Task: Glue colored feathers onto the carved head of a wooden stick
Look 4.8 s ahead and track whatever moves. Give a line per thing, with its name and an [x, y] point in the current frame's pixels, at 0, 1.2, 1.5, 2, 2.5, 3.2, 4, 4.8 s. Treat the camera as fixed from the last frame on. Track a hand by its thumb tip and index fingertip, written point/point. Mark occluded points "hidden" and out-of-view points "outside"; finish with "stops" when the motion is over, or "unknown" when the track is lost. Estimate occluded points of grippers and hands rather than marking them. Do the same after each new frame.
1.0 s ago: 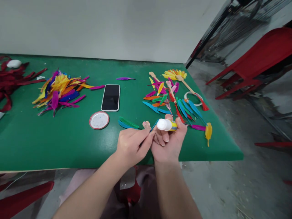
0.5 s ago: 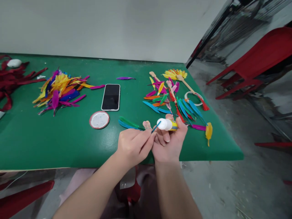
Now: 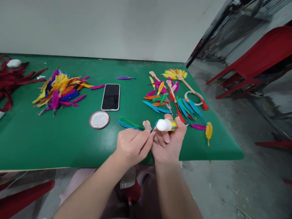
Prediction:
left hand: [152, 134]/[153, 132] [153, 134]/[151, 141] [152, 135]/[151, 138] [152, 135]/[152, 134] [151, 135]/[151, 135] [151, 134]/[151, 133] stops

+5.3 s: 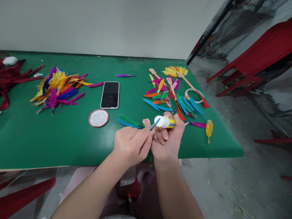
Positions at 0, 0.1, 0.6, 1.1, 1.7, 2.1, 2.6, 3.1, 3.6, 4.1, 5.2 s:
left hand: [151, 132]/[150, 131] [151, 132]/[150, 131] [150, 131]/[149, 128] [153, 133]/[153, 128] [147, 127]/[151, 120] [149, 130]/[153, 126] [148, 130]/[156, 127] [146, 130]/[153, 126] [147, 130]/[153, 127] [147, 130]/[154, 127] [147, 132]/[150, 133]
right hand: [177, 111]/[167, 118] [177, 111]/[168, 119] [174, 111]/[166, 119] [173, 111]/[167, 120] [171, 112]/[165, 119] stops

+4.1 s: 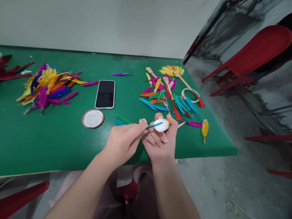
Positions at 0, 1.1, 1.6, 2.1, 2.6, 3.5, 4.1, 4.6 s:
left hand: [142, 131]/[150, 128] [143, 134]/[146, 134] [143, 134]/[145, 136] [142, 134]/[144, 136] [142, 133]/[141, 137] [143, 133]/[143, 137] [142, 133]/[142, 137] [142, 132]/[144, 134]

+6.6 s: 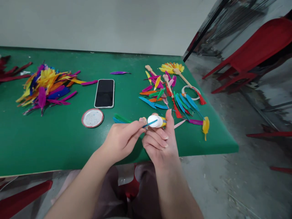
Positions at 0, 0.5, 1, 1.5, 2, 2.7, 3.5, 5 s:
yellow glue stick: [158, 121] [159, 121] [160, 121] [162, 119] [164, 119] [170, 118] [166, 119] [177, 116]
blue feather: [146, 125] [145, 126] [145, 125] [143, 126] [141, 121] [131, 117] [138, 145] [114, 110]
left hand: [142, 129]/[145, 129] [143, 129]/[145, 130] [142, 129]/[145, 130] [141, 130]/[144, 136] [137, 125]/[141, 134] [128, 124]/[134, 127] [134, 144]/[140, 142] [113, 115]/[124, 123]
right hand: [168, 109]/[160, 117] [171, 108]/[162, 117] [173, 107]/[162, 116] [175, 107]/[163, 117] [175, 109]/[163, 115] [161, 114]/[158, 110] [152, 116]/[149, 119] [168, 110]/[162, 111]

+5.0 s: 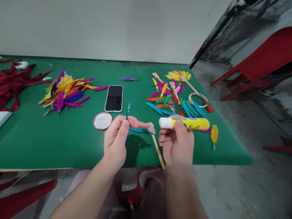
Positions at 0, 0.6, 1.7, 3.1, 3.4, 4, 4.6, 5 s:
yellow glue stick: [185, 123] [173, 113] [150, 109] stops
blue feather: [127, 116] [124, 106] [129, 121] [133, 131] [133, 132] [134, 133] stops
left hand: [127, 120]/[136, 127] [123, 110]/[131, 112] [126, 121]/[130, 114] [129, 127]/[132, 127] [130, 128]/[133, 128] [130, 129]/[133, 129] [130, 130]/[132, 131] [130, 131]/[131, 133]
right hand: [176, 117]/[170, 118] [162, 120]/[167, 103] [149, 115]/[143, 115] [153, 142]/[151, 136] [150, 142]/[147, 135] stops

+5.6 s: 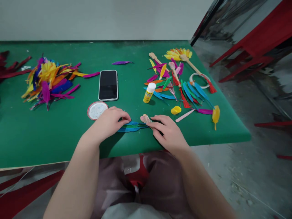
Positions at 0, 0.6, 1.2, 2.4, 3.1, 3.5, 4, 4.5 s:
left hand: [128, 119]/[130, 122] [128, 119]/[130, 122] [128, 117]/[131, 118] [125, 117]/[123, 120] [125, 115]/[124, 118] stops

